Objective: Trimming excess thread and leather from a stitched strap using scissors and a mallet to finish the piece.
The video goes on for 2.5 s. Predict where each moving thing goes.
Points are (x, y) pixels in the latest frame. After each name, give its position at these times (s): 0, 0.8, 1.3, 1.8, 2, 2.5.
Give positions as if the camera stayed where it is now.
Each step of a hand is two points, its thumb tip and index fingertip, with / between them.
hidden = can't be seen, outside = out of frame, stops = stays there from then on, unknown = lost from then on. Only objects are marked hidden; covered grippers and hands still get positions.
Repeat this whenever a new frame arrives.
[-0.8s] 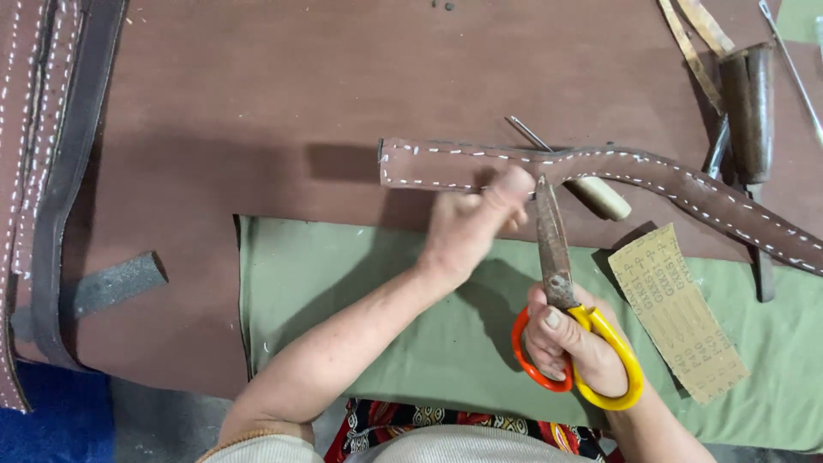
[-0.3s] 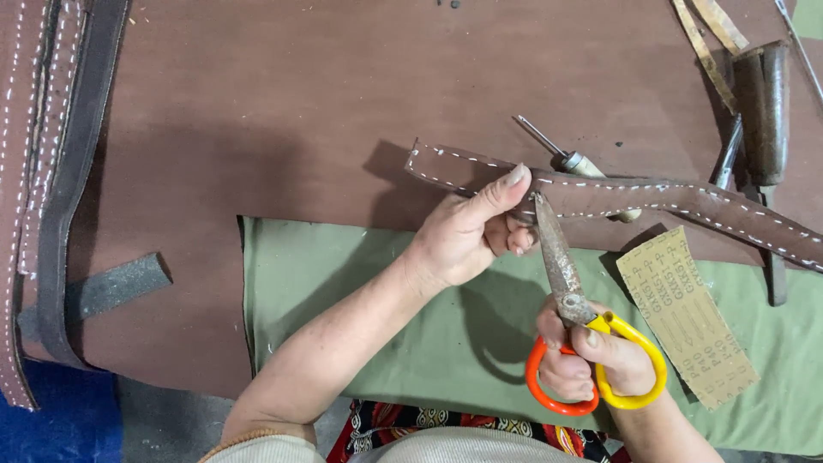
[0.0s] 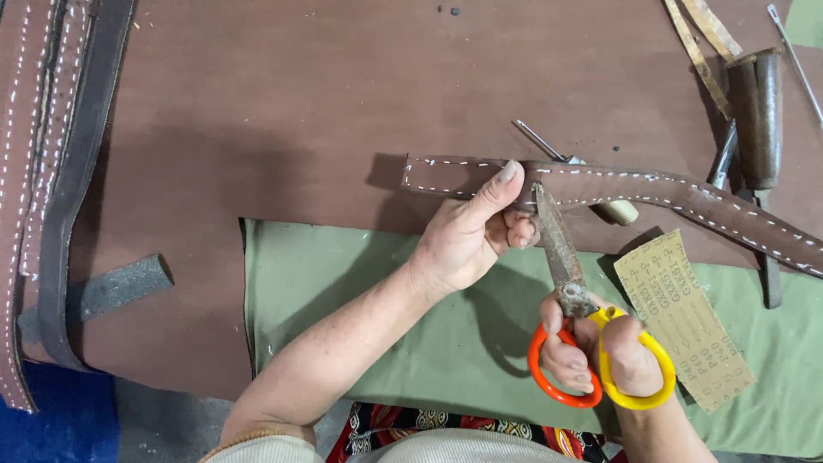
brown leather strap with white stitching: (617, 184) (614, 188) (611, 181) (607, 149) (611, 158) (613, 177)
right hand: (638, 322)/(553, 336) (665, 336)/(554, 347) (649, 328)/(550, 339) (624, 316)/(542, 328) (606, 318)/(541, 326) (612, 321)/(542, 333)

